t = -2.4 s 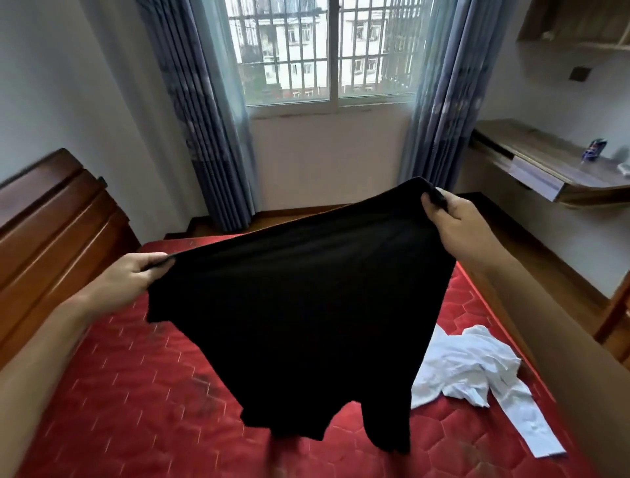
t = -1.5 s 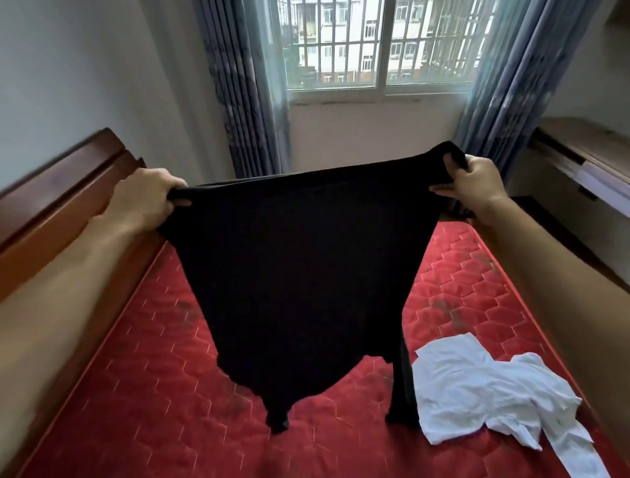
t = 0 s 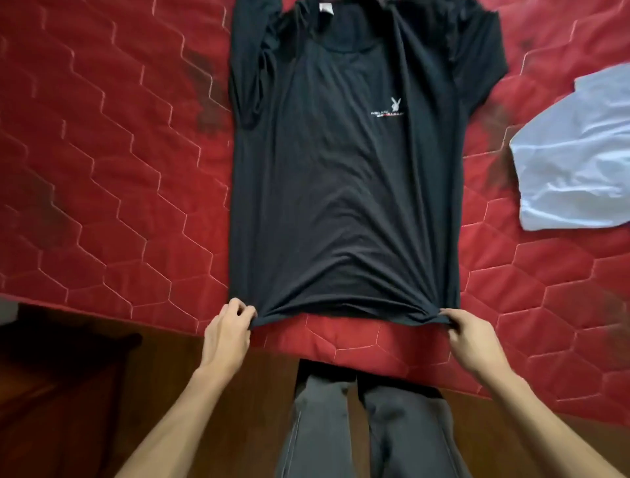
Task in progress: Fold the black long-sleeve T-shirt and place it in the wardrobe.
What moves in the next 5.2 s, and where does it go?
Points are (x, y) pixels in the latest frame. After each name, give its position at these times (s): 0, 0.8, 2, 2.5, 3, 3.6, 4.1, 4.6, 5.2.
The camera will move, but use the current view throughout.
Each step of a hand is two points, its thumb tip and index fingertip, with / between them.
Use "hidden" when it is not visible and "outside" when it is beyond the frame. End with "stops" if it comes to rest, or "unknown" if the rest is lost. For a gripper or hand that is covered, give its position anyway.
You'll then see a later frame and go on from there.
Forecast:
black long-sleeve T-shirt: (345, 168) (325, 162) (204, 83) (306, 140) (342, 157) (356, 155) (349, 136) (350, 134) (365, 125)
left hand: (237, 343)/(247, 325) (226, 101)/(217, 96) (169, 70)/(165, 67) (182, 114)/(188, 86) (310, 141)/(307, 122) (370, 120)/(371, 89) (413, 109)/(417, 106) (497, 88)/(515, 71) (447, 121)/(468, 105)
right hand: (453, 333)/(438, 314) (309, 121)/(308, 127) outside (373, 30)/outside (476, 57)/(481, 16) (452, 60)/(472, 32) (480, 50)/(485, 51) outside (573, 50)/(572, 62)

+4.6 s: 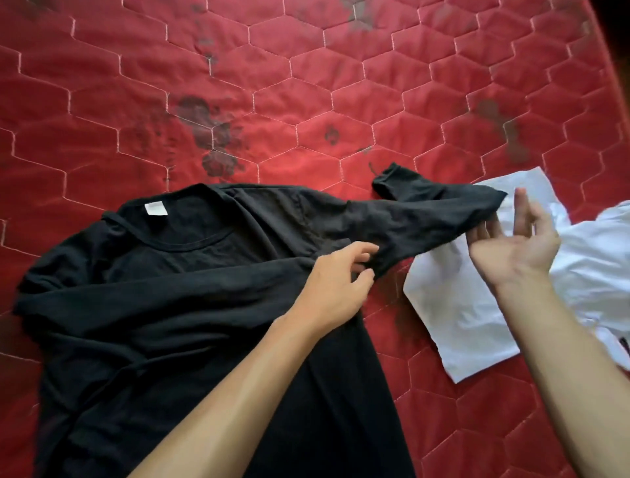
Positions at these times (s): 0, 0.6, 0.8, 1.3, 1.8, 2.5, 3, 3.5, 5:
black long-sleeve T-shirt: (222, 335) (237, 322) (238, 316) (254, 311) (266, 301) (239, 337) (209, 379) (236, 417) (193, 308)
left hand: (367, 271)/(379, 247) (330, 291)/(346, 270) (331, 291)/(347, 272) (337, 295)/(349, 272) (341, 292)/(352, 270) (341, 229)/(342, 241) (101, 342)/(99, 325) outside outside
right hand: (515, 202)/(512, 190) (423, 198)/(427, 208) (442, 202)/(446, 200) (623, 168)/outside (544, 245)/(547, 248) (363, 250)/(375, 214) (229, 375)/(205, 331) (354, 464)/(386, 437) (330, 197)/(350, 201)

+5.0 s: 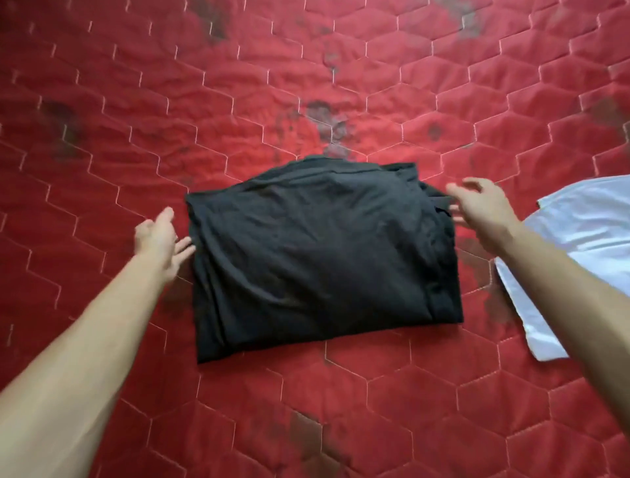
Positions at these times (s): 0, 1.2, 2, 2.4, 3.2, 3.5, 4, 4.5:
black long-sleeve T-shirt: (325, 256) (275, 375) (253, 380) (238, 385) (242, 336) (239, 348) (242, 361) (180, 433)
left hand: (176, 209)/(162, 224) (231, 392)/(231, 399) (228, 459)/(221, 466) (209, 431)/(220, 429) (223, 340)/(203, 346) (207, 357)/(188, 359) (202, 349)/(184, 351) (137, 431)/(149, 403)
right hand: (441, 178)/(455, 186) (311, 397)/(319, 380) (306, 444)/(313, 436) (305, 413)/(322, 377) (296, 350)/(303, 347) (295, 364)/(318, 364) (304, 383)/(317, 384) (273, 434)/(272, 409)

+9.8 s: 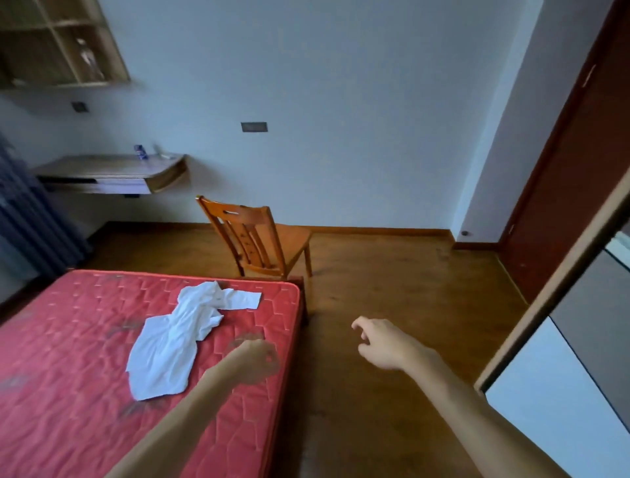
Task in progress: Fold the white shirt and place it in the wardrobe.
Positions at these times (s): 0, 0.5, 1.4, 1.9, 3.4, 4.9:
white button-up shirt: (177, 337) (177, 337) (177, 337) (177, 337) (153, 235) (151, 241)
left hand: (270, 365)/(270, 369) (249, 288)/(248, 296) (179, 261)/(179, 264) (185, 308)/(188, 313) (98, 201)/(103, 210) (101, 204)/(107, 211)
right hand: (360, 344)/(350, 323) (302, 258)/(295, 253) (206, 234)/(204, 238) (210, 287)/(211, 291) (136, 188)/(133, 189) (147, 174)/(154, 184)

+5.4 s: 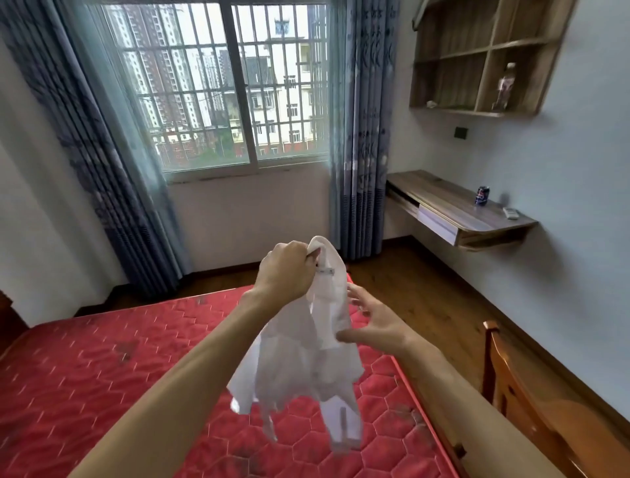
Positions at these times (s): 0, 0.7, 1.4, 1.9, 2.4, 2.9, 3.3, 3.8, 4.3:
white button-up shirt: (300, 345) (270, 368) (267, 341) (290, 356) (239, 427) outside outside outside outside
left hand: (309, 248)/(302, 270) (249, 310)/(252, 280) (211, 255)/(199, 259) (217, 326)/(205, 301) (136, 358)/(151, 356) outside outside (178, 459)/(154, 475) outside/(236, 462)
right hand: (335, 339)/(340, 286) (298, 286)/(302, 288) (320, 275)/(327, 272) (328, 294)/(331, 286) (314, 338)/(330, 325) outside outside (298, 432)/(303, 439) outside/(328, 456)

